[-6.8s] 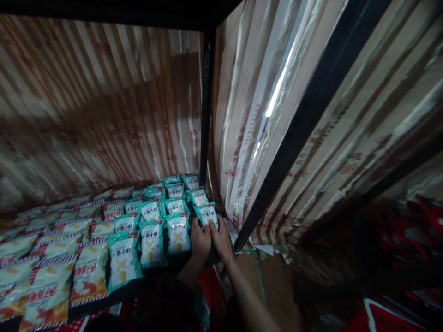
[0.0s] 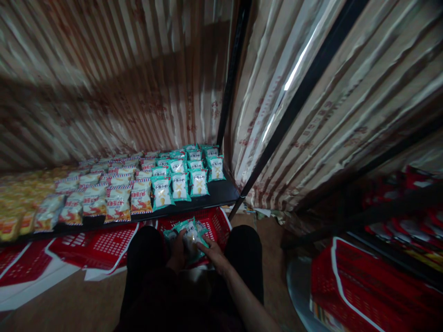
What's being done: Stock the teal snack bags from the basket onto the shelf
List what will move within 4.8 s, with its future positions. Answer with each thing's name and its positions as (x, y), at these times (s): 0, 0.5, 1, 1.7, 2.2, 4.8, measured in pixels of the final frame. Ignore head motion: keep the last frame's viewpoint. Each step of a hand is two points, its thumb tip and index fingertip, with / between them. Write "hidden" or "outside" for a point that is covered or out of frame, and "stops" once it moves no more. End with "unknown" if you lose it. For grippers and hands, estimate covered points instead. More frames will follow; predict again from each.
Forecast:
teal snack bag: (192, 236) (193, 237) (197, 234) (196, 238) (194, 241) (204, 238)
right hand: (197, 242)/(196, 237) (197, 243)/(196, 237) (199, 243)/(201, 230) (201, 247)/(196, 235) (202, 255)/(191, 240) (206, 244)/(209, 231)

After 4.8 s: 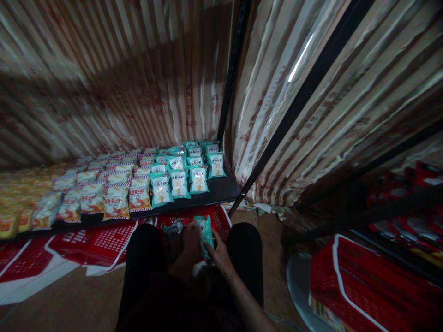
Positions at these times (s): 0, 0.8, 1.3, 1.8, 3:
teal snack bag: (204, 235) (210, 226) (216, 224) (221, 216) (224, 179)
left hand: (199, 227)/(197, 224) (212, 220)/(209, 224) (212, 216)/(213, 220) (218, 209)/(217, 212) (224, 186)/(217, 178)
right hand: (205, 242)/(208, 228) (215, 226)/(213, 222) (221, 220)/(218, 217) (228, 211)/(222, 214) (228, 181)/(228, 177)

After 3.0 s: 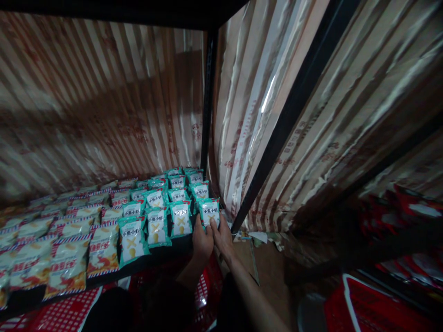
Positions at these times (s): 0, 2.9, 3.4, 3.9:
right hand: (213, 219)/(213, 211) (180, 286)/(178, 281) (170, 294)/(166, 286) (172, 285)/(173, 280)

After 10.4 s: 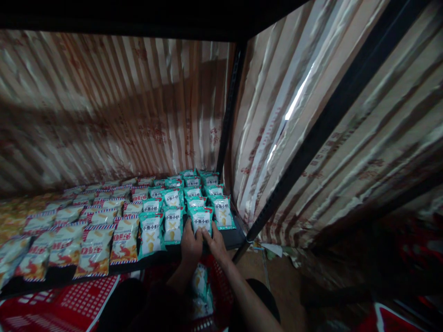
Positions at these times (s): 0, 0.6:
right hand: (203, 227)/(203, 222) (203, 227)/(211, 213)

